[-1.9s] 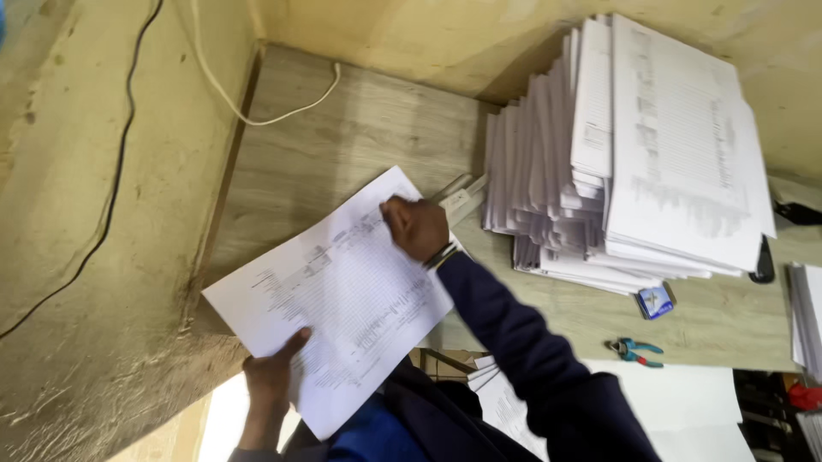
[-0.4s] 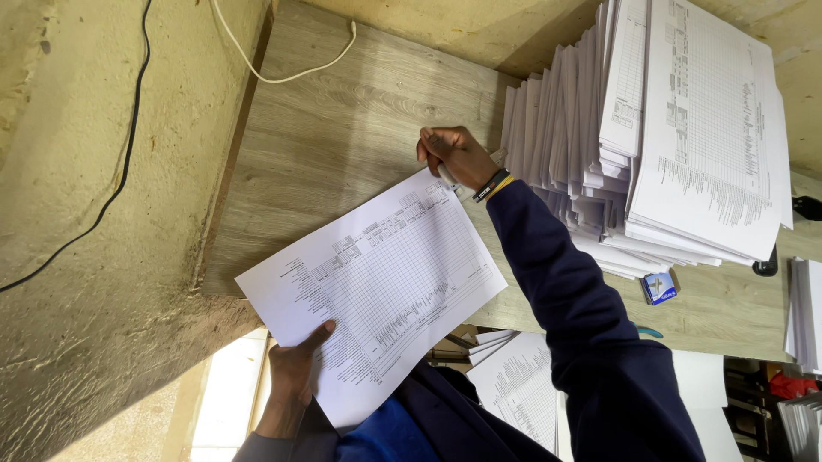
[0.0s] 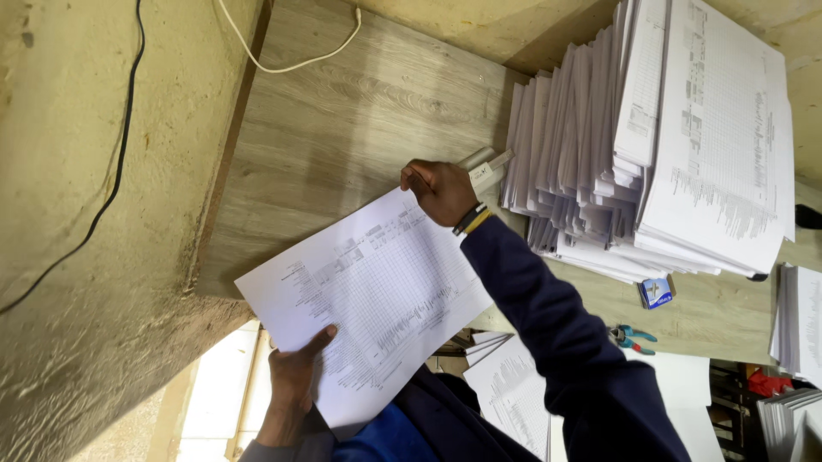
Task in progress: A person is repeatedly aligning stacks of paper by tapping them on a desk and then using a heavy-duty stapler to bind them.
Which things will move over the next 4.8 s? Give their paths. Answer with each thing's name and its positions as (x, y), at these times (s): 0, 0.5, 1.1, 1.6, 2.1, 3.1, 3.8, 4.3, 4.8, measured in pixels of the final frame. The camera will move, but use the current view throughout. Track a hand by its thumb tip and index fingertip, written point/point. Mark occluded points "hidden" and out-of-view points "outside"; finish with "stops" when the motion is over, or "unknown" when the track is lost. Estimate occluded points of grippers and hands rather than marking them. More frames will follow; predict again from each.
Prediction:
stack of printed forms: (370, 298) (373, 295) (393, 288) (425, 339) (519, 227) (439, 245) (441, 235) (546, 312) outside
white heavy-duty stapler: (479, 173) (494, 188) stops
left hand: (338, 337)/(318, 329) (331, 334)/(313, 331) (358, 385)/(358, 368) (386, 338)/(371, 345) (389, 277)/(384, 289) (386, 266)/(392, 241) (385, 250)/(397, 231) (520, 268)/(540, 254) outside
right hand: (410, 179)/(405, 196) (485, 160)/(450, 174) (433, 360)/(430, 337) (470, 369)/(468, 353) (548, 312)/(568, 283) (487, 288)/(494, 265) (495, 287)/(509, 260) (636, 265)/(639, 233) (591, 352)/(559, 364)

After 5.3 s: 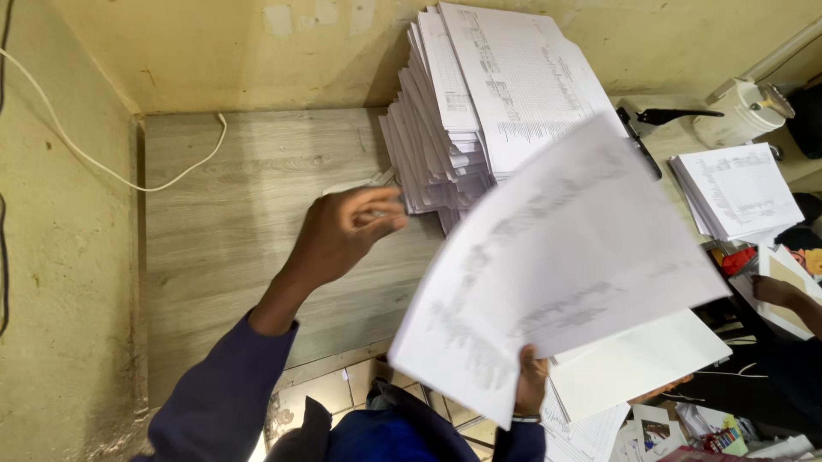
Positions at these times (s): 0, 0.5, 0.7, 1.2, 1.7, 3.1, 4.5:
stack of printed forms: (559, 263) (733, 289) (725, 268) (652, 237) (622, 234) stops
stack of printed forms: (520, 80) (520, 80) (520, 80) (520, 80) (520, 80) (533, 89) (275, 336)
white heavy-duty stapler: (381, 182) (381, 182) (381, 182) (381, 182) (381, 182) (362, 205) (296, 224)
left hand: (406, 226)/(402, 199) (328, 319)/(330, 319) (314, 335)/(316, 330) (311, 326)/(312, 324) (316, 323)/(315, 321) (353, 242)/(330, 225) (219, 405)/(223, 383)
right hand: (533, 352)/(536, 336) (684, 341)/(693, 344) (684, 321)/(692, 339) (629, 249)/(647, 256) (596, 245)/(587, 250) (510, 163)/(522, 154) (403, 387)/(380, 394)

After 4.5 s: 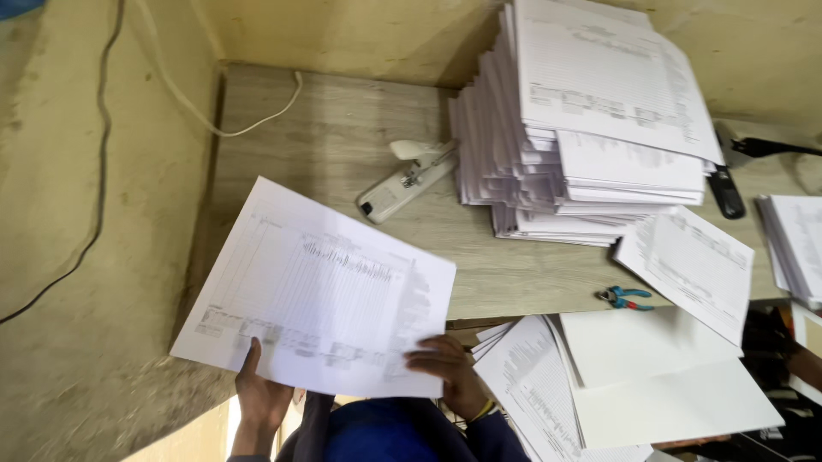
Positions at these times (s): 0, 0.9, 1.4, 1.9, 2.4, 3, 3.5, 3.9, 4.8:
stack of printed forms: (321, 293) (366, 318) (398, 241) (398, 261) (399, 276) (395, 248) (398, 262) (427, 258) (434, 225)
left hand: (258, 345)/(264, 326) (271, 336)/(280, 327) (274, 276)/(276, 290) (302, 276)/(290, 280) (314, 293)/(297, 270) (318, 275)/(296, 271) (350, 257)/(345, 255) (429, 248)/(435, 257) (365, 261)/(356, 252)
right hand: (432, 371)/(408, 372) (477, 337)/(462, 326) (524, 285)/(519, 279) (529, 277)/(527, 269) (502, 282)/(509, 269) (495, 269)/(495, 266) (493, 278)/(511, 301) (502, 280)/(521, 272) (478, 272)/(471, 282)

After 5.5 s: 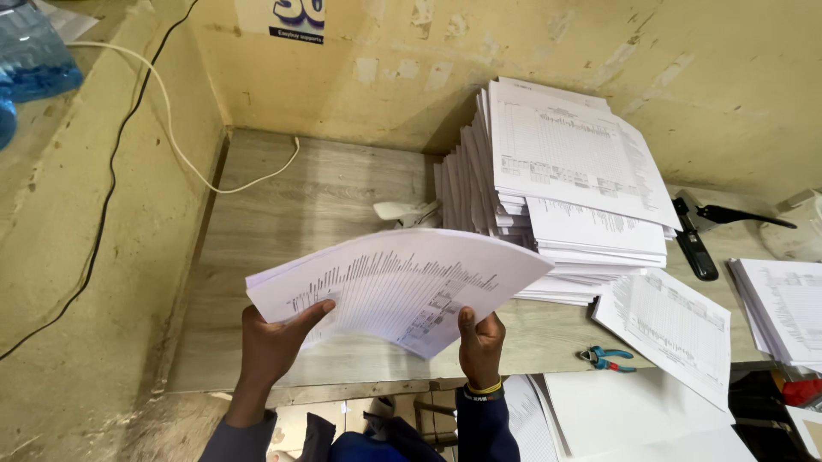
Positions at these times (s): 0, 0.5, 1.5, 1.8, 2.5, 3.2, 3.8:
stack of printed forms: (396, 289) (390, 286) (428, 282) (406, 259) (411, 271) (393, 291) (402, 307)
left hand: (340, 315)/(319, 299) (298, 264)/(262, 303) (339, 316)/(334, 301) (332, 284)/(326, 299) (334, 304)/(327, 295) (349, 293)/(326, 288) (309, 308)/(308, 312)
right hand: (468, 313)/(460, 314) (468, 319)/(463, 334) (446, 315)/(439, 325) (452, 309)/(445, 318) (441, 317)/(442, 334) (380, 261)/(391, 257) (520, 312)/(517, 307)

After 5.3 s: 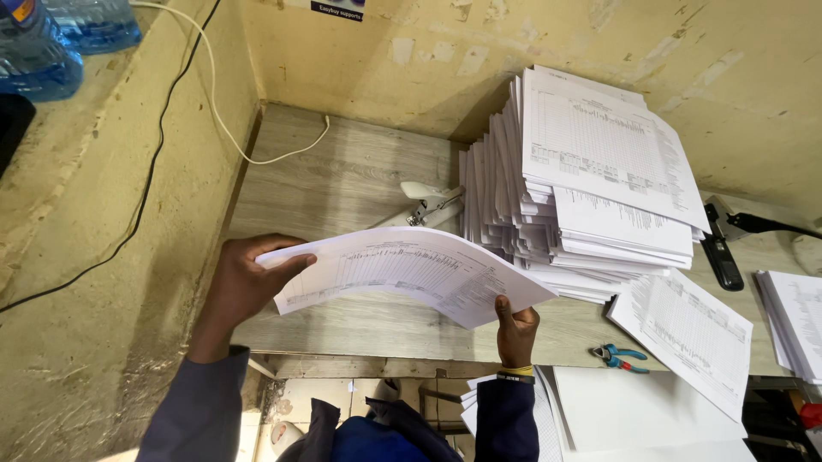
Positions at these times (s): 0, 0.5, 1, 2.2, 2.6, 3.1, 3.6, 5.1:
stack of printed forms: (401, 272) (388, 269) (453, 234) (436, 264) (429, 265) (431, 265) (434, 279) (303, 301)
left hand: (315, 271)/(312, 259) (461, 279)/(463, 282) (402, 209)/(364, 239) (368, 287)/(355, 292) (367, 246)/(357, 234) (416, 223)/(426, 217) (470, 241)/(465, 248) (248, 341)/(213, 365)
right hand: (504, 302)/(499, 295) (498, 304)/(497, 289) (522, 273)/(521, 251) (465, 307)/(460, 318) (464, 307)/(461, 315) (457, 302)/(454, 305) (457, 307)/(458, 296) (409, 285)/(404, 276)

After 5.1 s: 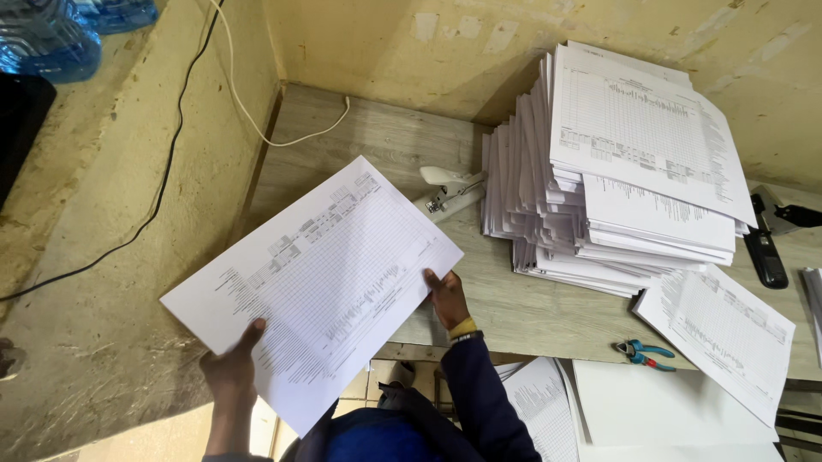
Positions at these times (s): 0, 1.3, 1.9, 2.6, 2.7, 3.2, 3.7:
stack of printed forms: (319, 289) (329, 266) (332, 299) stops
white heavy-duty stapler: (447, 195) (434, 197) (442, 219) (449, 220) stops
left hand: (264, 327)/(231, 350) (282, 292)/(269, 311) (282, 328)/(270, 327) (283, 340)/(272, 341) stops
right hand: (425, 275)/(420, 265) (441, 194)/(414, 172) (440, 235)/(426, 235) (409, 343)/(399, 359) (409, 340)/(400, 356) (411, 332)/(406, 349) (554, 304)/(530, 290)

